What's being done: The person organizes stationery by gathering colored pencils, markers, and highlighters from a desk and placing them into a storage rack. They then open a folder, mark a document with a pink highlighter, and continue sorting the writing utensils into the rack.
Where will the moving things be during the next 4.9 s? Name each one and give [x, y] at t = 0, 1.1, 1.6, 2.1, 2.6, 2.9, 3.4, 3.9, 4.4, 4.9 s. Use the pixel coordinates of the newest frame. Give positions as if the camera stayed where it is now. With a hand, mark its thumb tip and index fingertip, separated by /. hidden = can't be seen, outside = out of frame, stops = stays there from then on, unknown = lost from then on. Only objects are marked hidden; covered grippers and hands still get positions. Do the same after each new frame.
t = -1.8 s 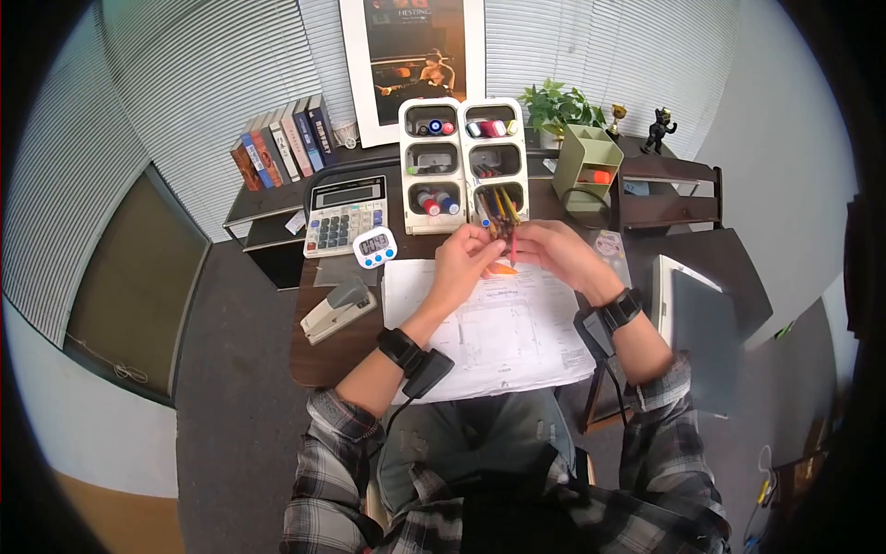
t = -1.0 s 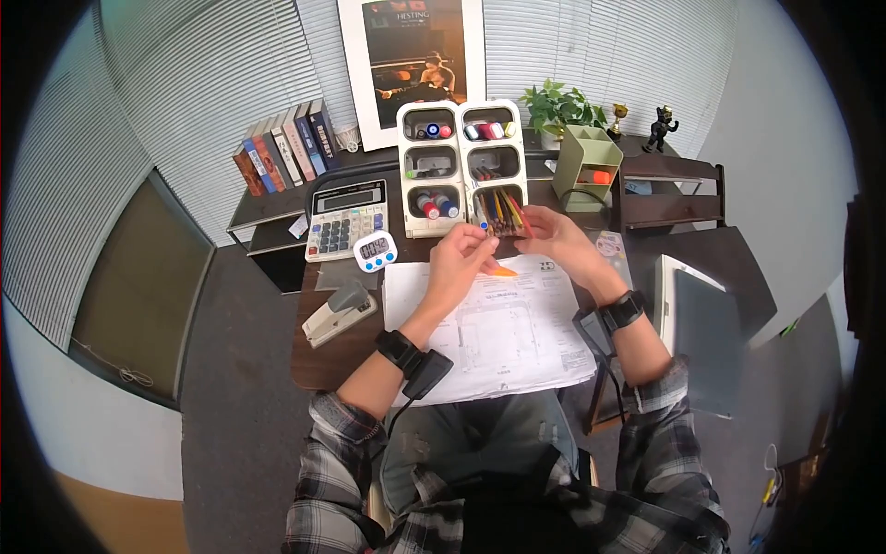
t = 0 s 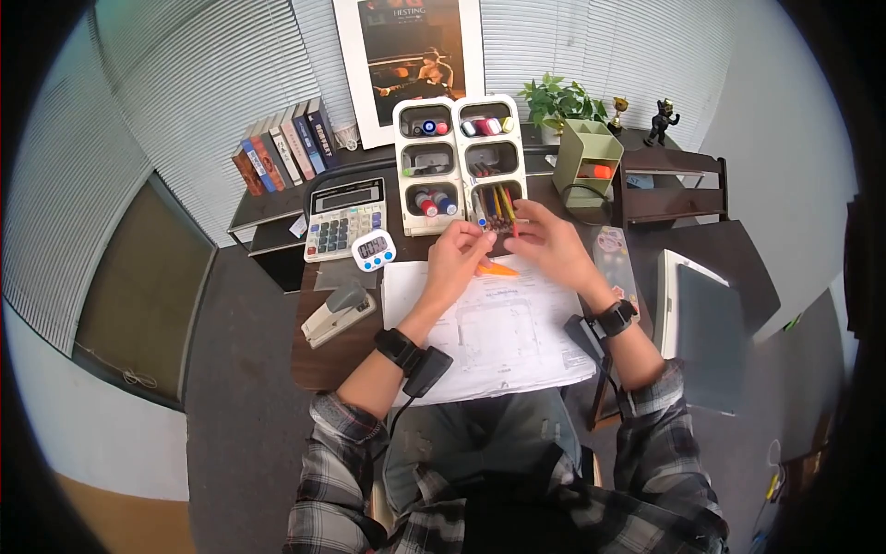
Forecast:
bunch of blue, pink and yellow highlighters: [487, 126] [487, 126] [487, 126] [487, 126] [487, 126] [482, 124] [482, 126] [496, 143] [430, 235] [470, 264]
left hand: [491, 236]/[482, 236] [507, 237]/[478, 213] [502, 226]/[479, 207] [457, 212]/[461, 220] [457, 211]/[459, 218] [456, 211]/[457, 219] [454, 210]/[456, 217] [433, 193]/[464, 203] [424, 202]/[436, 193] [480, 238]/[488, 226]
right hand: [510, 243]/[517, 205] [526, 218]/[526, 208] [535, 218]/[537, 205] [490, 152]/[522, 111] [464, 138]/[494, 115] [461, 129]/[486, 118] [469, 132]/[481, 118] [492, 155]/[501, 132] [442, 281]/[446, 232] [479, 218]/[481, 210]

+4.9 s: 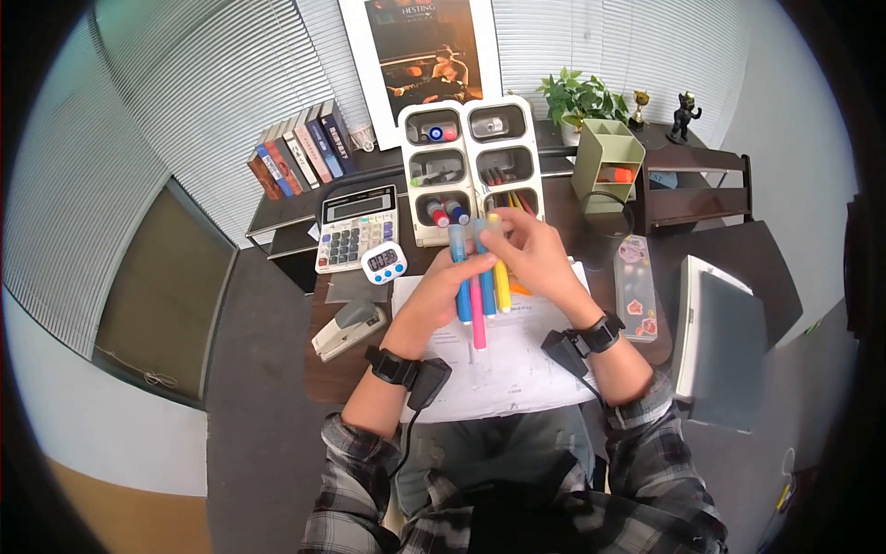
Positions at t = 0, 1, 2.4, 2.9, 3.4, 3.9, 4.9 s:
bunch of blue, pink and yellow highlighters: [480, 280] [480, 287] [471, 290] [483, 284] [493, 292] [485, 293] [437, 267]
left hand: [490, 255]/[499, 240] [491, 263]/[495, 246] [437, 235]/[461, 239] [464, 244]/[486, 248] [503, 279]/[504, 256] [498, 277]/[500, 262] [437, 242]/[447, 234]
right hand: [488, 234]/[492, 223] [500, 242]/[498, 226] [464, 283]/[464, 281] [493, 237]/[492, 235] [497, 240]/[493, 233] [491, 249]/[480, 241] [456, 295]/[458, 281]

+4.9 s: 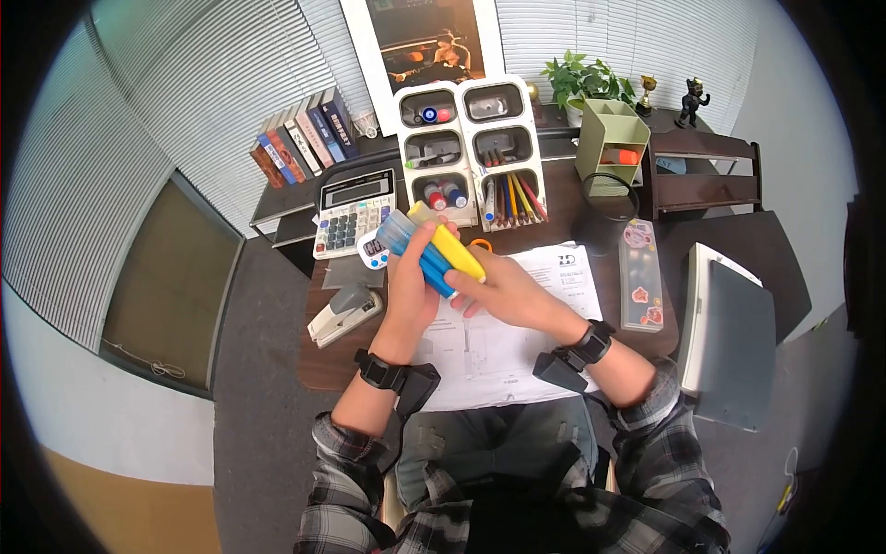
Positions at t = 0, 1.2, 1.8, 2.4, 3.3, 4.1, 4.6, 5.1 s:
bunch of blue, pink and yellow highlighters: [432, 251] [451, 244] [522, 105] [500, 104] [501, 106] [496, 105] stops
left hand: [430, 224]/[441, 217] [460, 233]/[470, 231] [429, 217]/[462, 217] [447, 223]/[463, 224] [455, 231]/[467, 233] [461, 235]/[467, 232] stops
right hand: [448, 279]/[453, 265] [453, 289]/[461, 246] [538, 138]/[550, 118] [532, 121]/[527, 103] [507, 136]/[527, 110] [516, 120]/[514, 102] [515, 124]/[504, 98] [508, 117]/[497, 100]

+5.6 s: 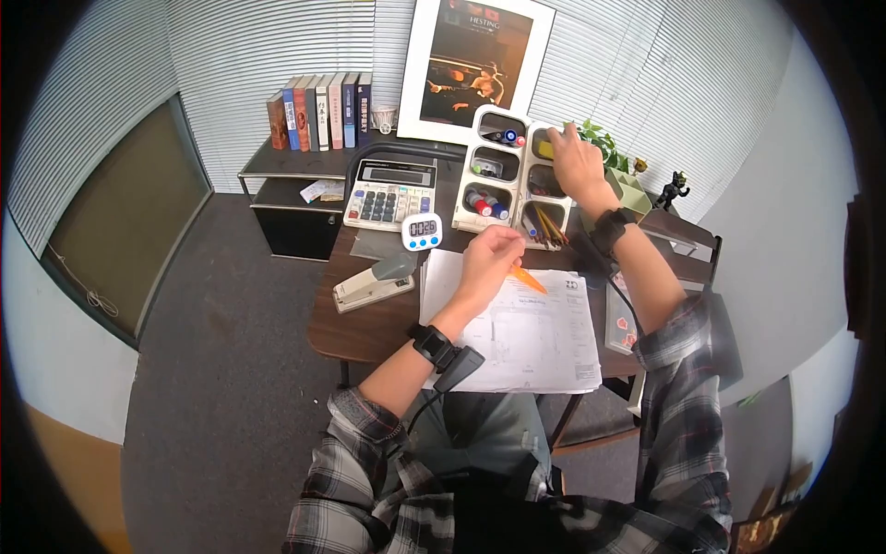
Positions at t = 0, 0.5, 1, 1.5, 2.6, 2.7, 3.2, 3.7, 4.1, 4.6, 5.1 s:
bunch of black, blue and red markers: [507, 137] [507, 137] [507, 137] [507, 137] [503, 130] [501, 127] [536, 235] [505, 250] [501, 251] [495, 255] [495, 256]
left hand: [522, 242]/[521, 240] [520, 243]/[519, 241] [518, 243]/[517, 240] [509, 230]/[504, 224] [517, 131]/[514, 119] [514, 126]/[507, 113] [527, 282]/[549, 265] [508, 212]/[505, 208] [518, 221]/[523, 220] [506, 220]/[512, 222] [512, 223]/[511, 223]
right hand: [561, 150]/[557, 137] [553, 158]/[559, 129] [557, 163]/[562, 148] [534, 276]/[532, 272] [488, 281]/[494, 290] [493, 274]/[497, 284] [541, 238]/[519, 251] [509, 257]/[492, 269] [504, 248]/[487, 269] stops

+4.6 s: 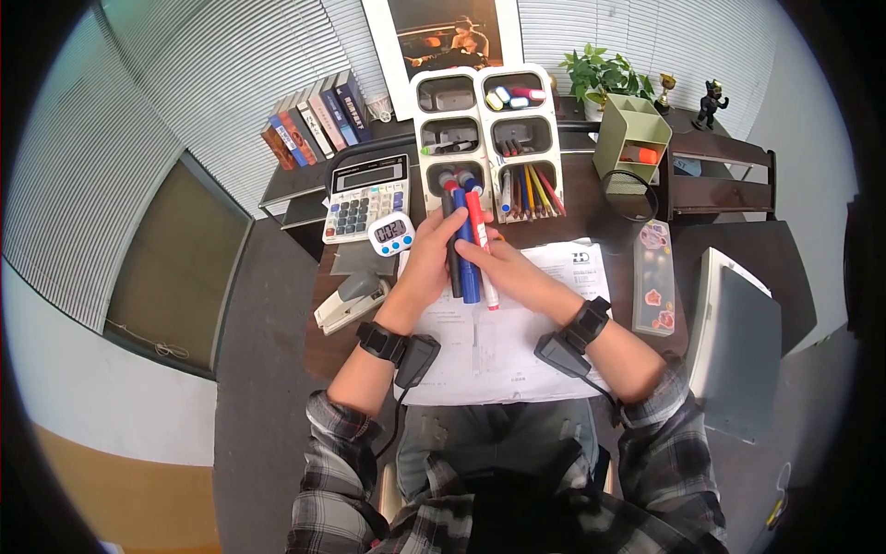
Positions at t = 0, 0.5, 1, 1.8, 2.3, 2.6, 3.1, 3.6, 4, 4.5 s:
bunch of black, blue and red markers: [468, 245] [468, 247] [469, 248] [472, 231] [470, 234] [418, 178] [434, 95] [447, 98] [459, 98] [460, 97]
left hand: [459, 206]/[477, 202] [467, 208]/[476, 204] [480, 222]/[488, 225] [453, 207]/[483, 211] [464, 200]/[483, 214] [425, 140]/[430, 156] [453, 115]/[431, 113] [437, 111]/[428, 98] [446, 97]/[442, 98] [443, 109]/[441, 105]
right hand: [465, 237]/[462, 266] [465, 238]/[460, 268] [463, 248]/[457, 270] [468, 237]/[460, 267] [476, 227]/[458, 261] [475, 225]/[450, 280] [468, 234]/[451, 283] [458, 255]/[450, 291] [453, 269]/[450, 295] [448, 278]/[449, 299]

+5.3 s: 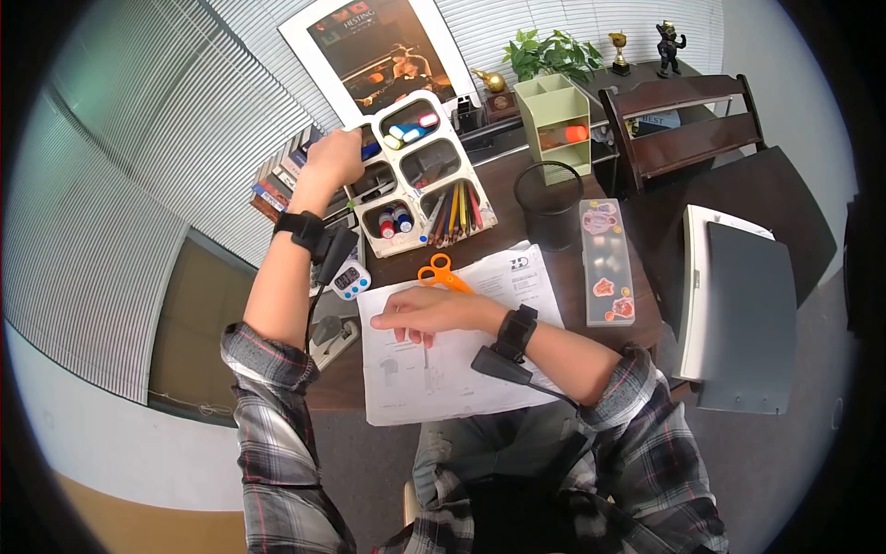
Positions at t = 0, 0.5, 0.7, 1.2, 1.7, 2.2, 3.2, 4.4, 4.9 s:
bunch of white pens with black caps: [375, 191] [375, 191] [375, 191] [375, 191] [375, 191] [383, 188] [377, 187] [352, 278] [392, 281]
left hand: [350, 160]/[351, 147] [356, 158]/[353, 145] [368, 163]/[363, 148] [348, 195]/[336, 178] [383, 205]/[381, 177] [393, 196]/[387, 178] [386, 190]/[382, 176] [328, 256]/[338, 260] [370, 264]/[391, 259]
right hand: [373, 320]/[393, 332] [373, 320]/[395, 331] [373, 321]/[395, 331] [373, 323]/[395, 331] [375, 324]/[395, 332] [375, 324]/[397, 333] [376, 329]/[397, 334] [389, 264]/[387, 298] [384, 289]/[383, 301]

